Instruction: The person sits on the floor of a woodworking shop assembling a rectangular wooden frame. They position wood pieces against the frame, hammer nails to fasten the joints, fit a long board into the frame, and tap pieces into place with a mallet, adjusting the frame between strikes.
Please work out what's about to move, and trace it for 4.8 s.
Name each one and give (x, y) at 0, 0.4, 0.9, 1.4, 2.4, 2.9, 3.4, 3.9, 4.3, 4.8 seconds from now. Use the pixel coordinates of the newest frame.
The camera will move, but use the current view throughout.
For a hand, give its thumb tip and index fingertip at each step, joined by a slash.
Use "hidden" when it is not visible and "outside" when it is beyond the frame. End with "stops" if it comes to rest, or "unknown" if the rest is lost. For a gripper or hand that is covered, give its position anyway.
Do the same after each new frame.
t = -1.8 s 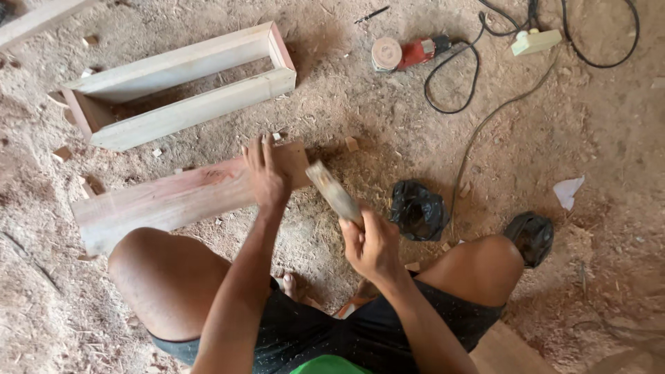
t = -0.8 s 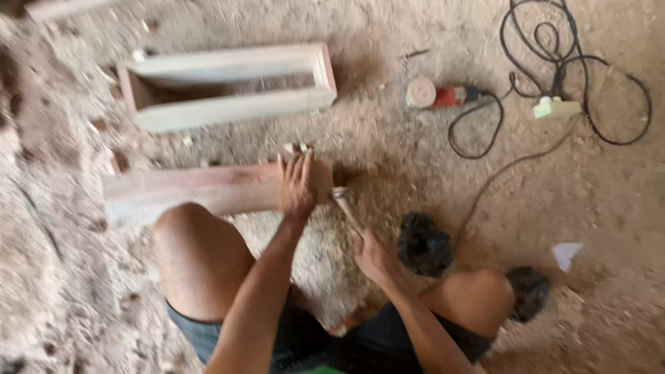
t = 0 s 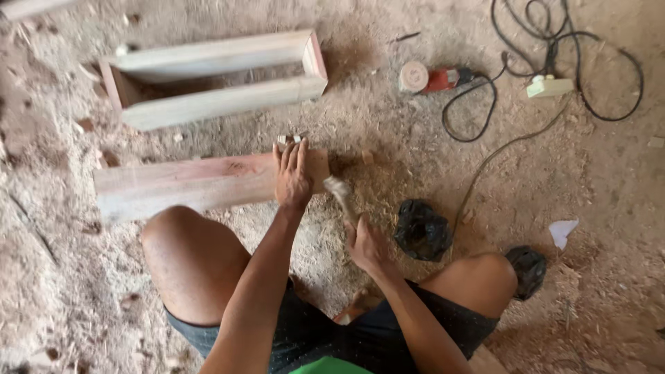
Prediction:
pinkish rectangular wooden frame: (212, 184) (212, 182) (206, 178) (217, 184) (250, 195) (278, 154) (259, 188) (246, 189) (240, 184) (231, 188)
hammer with wooden handle: (345, 205) (372, 219) (371, 230) (369, 233) (367, 229) (368, 227) (399, 211) (375, 215) (367, 220) (364, 224)
left hand: (303, 164)/(305, 126) (278, 195)/(305, 150) (247, 167)/(249, 122) (245, 168)/(249, 134) (255, 179)/(270, 148) (262, 152)/(241, 96) (252, 194)/(254, 193) (245, 198)/(247, 199) (238, 196)/(236, 191) (231, 196)/(234, 188)
right hand: (348, 223)/(359, 225) (370, 232)/(380, 241) (373, 244)/(384, 252) (371, 246)/(379, 256) (368, 241)/(378, 252) (369, 239)/(378, 250) (391, 222)/(396, 236) (374, 227)/(383, 237) (368, 231)/(374, 243) (365, 233)/(375, 247)

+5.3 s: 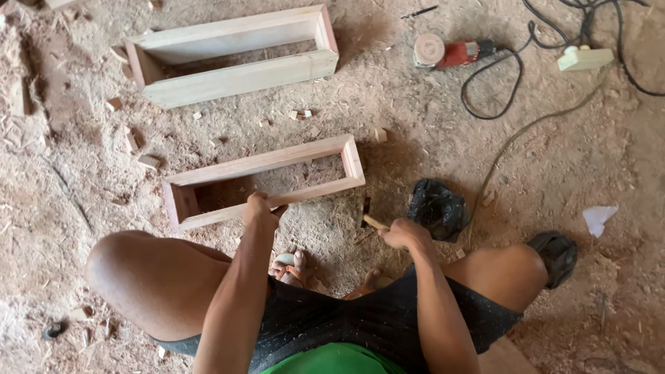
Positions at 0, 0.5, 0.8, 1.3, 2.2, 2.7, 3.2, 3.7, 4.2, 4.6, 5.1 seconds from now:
pinkish rectangular wooden frame: (265, 182) (264, 184) (264, 179) (261, 182) (255, 175) (258, 184) (275, 175) stops
hammer with wooden handle: (374, 221) (388, 162) (376, 155) (366, 160) (371, 199) (371, 199) (371, 199) (364, 192) (379, 174) (382, 153) (357, 148)
small metal nail: hidden hidden hidden hidden hidden hidden (371, 180) (319, 133) (324, 133) (327, 132) (332, 132)
left hand: (264, 191)/(266, 195) (316, 159)/(312, 131) (314, 154)/(309, 140) (310, 154)/(309, 145) (259, 169)/(259, 143) (277, 214)/(283, 147) (364, 197)/(369, 176) (335, 131)/(334, 131) (336, 127)/(334, 124) (337, 128)/(337, 124) (340, 133)/(340, 125)
right hand: (380, 231)/(395, 245) (395, 177)/(393, 176) (387, 168)/(384, 167) (375, 175)/(378, 168) (429, 214)/(432, 218) (432, 210)/(439, 211) (372, 187)/(372, 183) (364, 199)/(373, 202) (375, 184)/(376, 187) (379, 175)/(379, 179) (361, 166)/(371, 141)

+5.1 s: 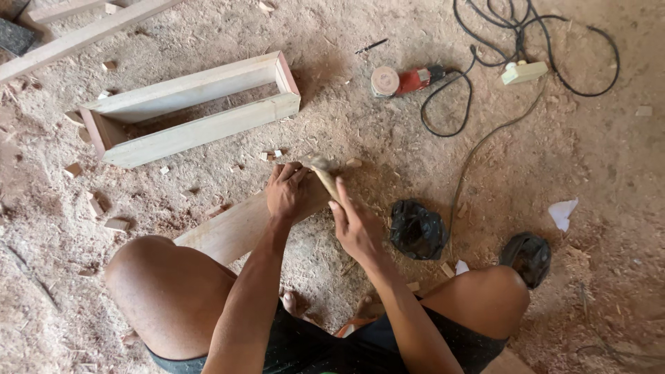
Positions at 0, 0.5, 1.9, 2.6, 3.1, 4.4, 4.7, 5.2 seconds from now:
pinkish rectangular wooden frame: (249, 219) (248, 217) (251, 216) (258, 219) (235, 209) (248, 225) stops
hammer with wooden handle: (329, 185) (327, 178) (335, 188) (350, 226) (350, 226) hidden hidden (344, 217)
left hand: (310, 171)/(310, 163) (306, 173)/(311, 164) (288, 172)/(290, 143) (320, 189)/(311, 155) (286, 185)/(283, 146) (331, 212)/(328, 199) (325, 206)/(324, 204) (325, 190)/(322, 188)
right hand: (335, 203)/(341, 178) (335, 202)/(339, 175) (336, 214)/(346, 218) (379, 211)/(379, 216) (407, 221)/(413, 217) (339, 212)/(345, 199) (338, 215)/(342, 197) (344, 231)/(353, 222)

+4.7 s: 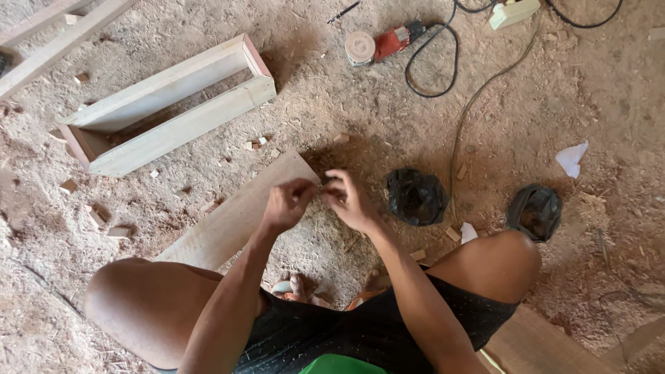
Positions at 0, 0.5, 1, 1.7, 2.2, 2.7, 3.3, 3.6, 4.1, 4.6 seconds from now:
pinkish rectangular wooden frame: (239, 215) (240, 215) (240, 215) (240, 214) (248, 209) (246, 209) (248, 204) (240, 212) (216, 213) (238, 223)
hammer with wooden handle: hidden (339, 194) (331, 186) (355, 181) (374, 183) (339, 191) (339, 179) (349, 179) (352, 185) (358, 189)
left hand: (313, 186)/(313, 184) (310, 169)/(307, 168) (314, 175)/(311, 168) (270, 159)/(263, 150) (269, 162)/(267, 163) (268, 158)/(269, 163) (268, 161)/(267, 159) (299, 193)/(273, 149) (263, 199)/(259, 153) (271, 210)/(267, 167)
right hand: (328, 193)/(330, 174) (341, 208)/(350, 198) (343, 203)/(346, 187) (355, 210)/(365, 206) (350, 209)/(355, 210) (346, 207)/(355, 210) (342, 201)/(357, 197) (350, 198)/(363, 208) (357, 196)/(369, 212) (363, 202)/(375, 221)

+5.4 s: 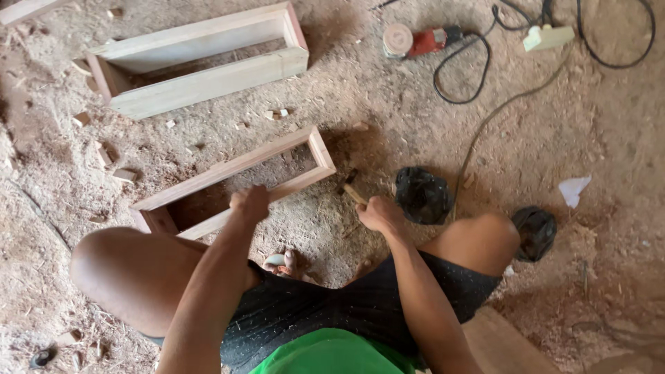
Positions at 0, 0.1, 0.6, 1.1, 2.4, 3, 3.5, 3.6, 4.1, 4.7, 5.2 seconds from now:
pinkish rectangular wooden frame: (237, 187) (234, 185) (234, 193) (255, 182) (282, 169) (277, 173) (276, 174) (276, 174) (275, 172) stops
hammer with wooden handle: (354, 194) (348, 201) (355, 215) (355, 215) (355, 215) (355, 215) (341, 210) (338, 212) (369, 155) (369, 142) (397, 167)
small metal nail: hidden hidden hidden hidden hidden (368, 168) (322, 126) (326, 127) hidden hidden hidden
left hand: (270, 207)/(267, 193) (262, 206)/(261, 193) (279, 162)/(252, 179) (280, 149)/(270, 155) (361, 184)/(361, 181) (368, 174)/(369, 165) (331, 120)/(328, 117) (335, 121)/(332, 118) (338, 132)/(339, 124) (340, 134)/(342, 127) (320, 125)/(325, 107)
right hand: (358, 206)/(372, 217) (354, 212)/(368, 223) (398, 194)/(398, 196) (405, 198)/(405, 197) (413, 193)/(416, 187) (373, 170)/(369, 171) (342, 220)/(348, 207) (342, 223)/(348, 215) (368, 180)/(379, 158) (371, 169)/(381, 152) (369, 164)/(379, 163)

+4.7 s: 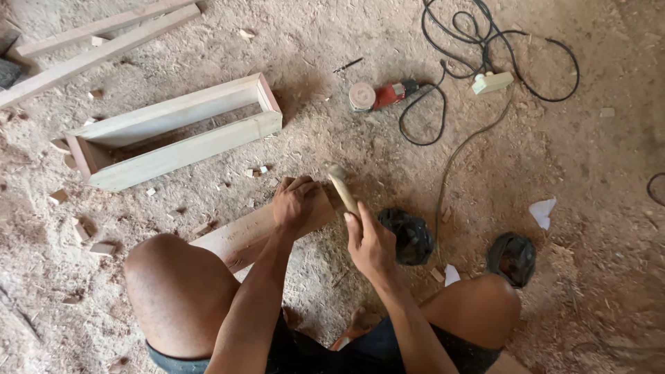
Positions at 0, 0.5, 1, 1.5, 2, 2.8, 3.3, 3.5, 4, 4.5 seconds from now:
pinkish rectangular wooden frame: (260, 228) (259, 228) (263, 227) (267, 227) (265, 229) (261, 232) (251, 239) (254, 236) (256, 233) (258, 232)
hammer with wooden handle: (345, 194) (374, 215) (341, 202) (334, 210) (353, 243) (353, 243) (346, 226) (343, 230) (361, 220) (351, 232)
small metal nail: hidden hidden hidden hidden hidden (369, 218) (316, 210) hidden hidden hidden
left hand: (318, 187)/(320, 181) (298, 181)/(302, 164) (295, 183)/(297, 161) (301, 183)/(302, 164) (319, 182)/(314, 184) (350, 216)/(351, 209) (326, 209)/(328, 209) (327, 210)/(325, 204) (331, 217)/(325, 211) (331, 217)/(328, 209)
right hand: (350, 220)/(358, 202) (349, 215)/(358, 212) (348, 223)/(355, 223) (340, 226)/(352, 216) (400, 227)/(403, 227) (384, 216)/(382, 215) (342, 231)/(346, 230) (344, 240)/(351, 233) (358, 238)/(362, 237) (354, 247)/(365, 251)

